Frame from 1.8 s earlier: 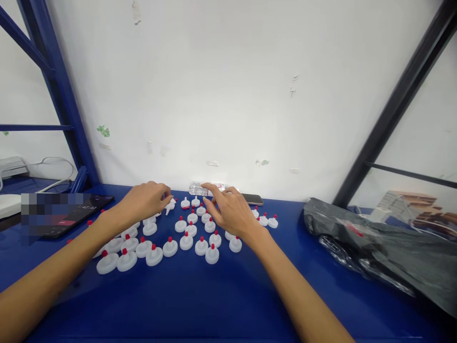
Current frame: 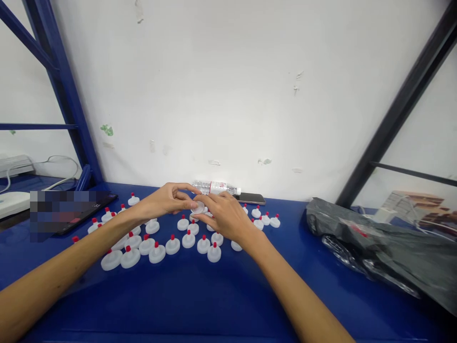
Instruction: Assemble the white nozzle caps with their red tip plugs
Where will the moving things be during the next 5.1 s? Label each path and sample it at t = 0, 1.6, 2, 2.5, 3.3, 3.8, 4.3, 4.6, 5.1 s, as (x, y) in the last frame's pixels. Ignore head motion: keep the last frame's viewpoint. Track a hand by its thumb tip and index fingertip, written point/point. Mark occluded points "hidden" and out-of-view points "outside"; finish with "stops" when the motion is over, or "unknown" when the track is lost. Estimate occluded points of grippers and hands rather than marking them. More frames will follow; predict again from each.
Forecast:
white nozzle cap: (199, 207) (202, 204) (201, 204) (203, 201) (204, 211) (203, 214) (204, 215) (202, 210) (175, 202)
left hand: (202, 202)/(202, 195) (151, 233)/(144, 231) (186, 211)/(183, 214) (199, 197)/(196, 201) (207, 200)/(203, 203) (207, 208)/(208, 206) (208, 210)/(209, 205) (207, 201)/(206, 201) (180, 198)/(178, 197)
right hand: (193, 215)/(195, 200) (200, 212)/(199, 198) (195, 212)/(202, 198) (193, 209)/(203, 196) (204, 209)/(203, 199) (207, 208)/(204, 205) (211, 206)/(205, 205) (201, 209)/(198, 196) (205, 197)/(204, 186)

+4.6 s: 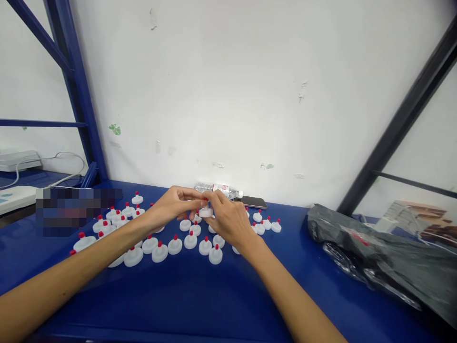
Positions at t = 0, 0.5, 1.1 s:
white nozzle cap: (206, 212) (178, 202) (179, 218)
left hand: (211, 203)/(209, 203) (183, 199)/(182, 198) (180, 215)/(180, 210)
right hand: (204, 210)/(201, 197) (209, 199)/(208, 188) (213, 199)/(210, 197)

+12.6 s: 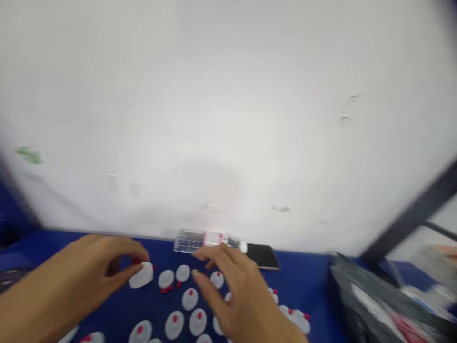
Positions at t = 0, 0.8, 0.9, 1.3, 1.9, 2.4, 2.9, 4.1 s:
white nozzle cap: (183, 273) (181, 277) (181, 277) (173, 266) (130, 291) (136, 290) (153, 285) (185, 277)
red tip plug: (179, 284) (179, 284) (179, 284) (179, 284) hidden hidden (159, 271) hidden

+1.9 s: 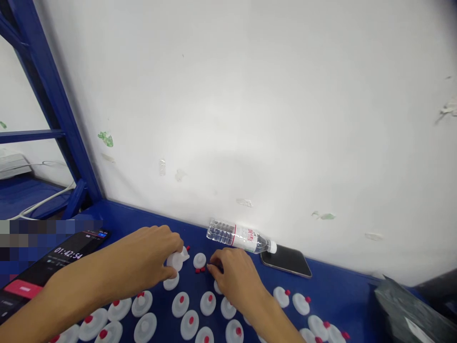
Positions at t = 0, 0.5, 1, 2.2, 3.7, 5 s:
white nozzle cap: (175, 261) (179, 262) (194, 261) (218, 260) hidden hidden
white nozzle cap: (199, 260) (199, 260) (199, 260) (199, 260) (215, 257) (225, 257)
left hand: (168, 268)/(175, 258) (173, 270)/(181, 259) (191, 269)/(191, 262) (187, 246)/(193, 245) (210, 249)/(212, 257) (189, 265)/(193, 272)
right hand: (212, 265)/(209, 265) (215, 258)/(208, 259) (203, 253)/(199, 251) (218, 259)/(217, 259) (207, 259)/(206, 247) (209, 263)/(213, 246)

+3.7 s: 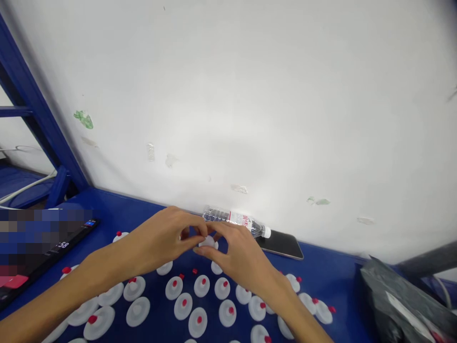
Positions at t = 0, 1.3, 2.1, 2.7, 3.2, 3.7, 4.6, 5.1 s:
white nozzle cap: (208, 243) (217, 243) (215, 242) (218, 230) (189, 263) (190, 268) stops
white nozzle cap: (177, 241) (177, 241) (177, 241) (177, 241) hidden hidden (177, 239) (189, 234)
red tip plug: (195, 272) hidden hidden (208, 225) hidden hidden (191, 263) (191, 263)
left hand: (202, 235)/(205, 243) (182, 251)/(185, 258) (205, 238)/(208, 243) (210, 226)/(210, 227) (180, 250)/(183, 262) (184, 267)/(187, 268) (170, 239)/(179, 228) (189, 234)/(182, 242)
right hand: (199, 245)/(198, 233) (201, 249)/(205, 232) (196, 252)/(204, 220) (203, 238)/(213, 213) (213, 226)/(214, 209) (212, 229)/(207, 219) (212, 233)/(200, 233) (200, 247)/(194, 225)

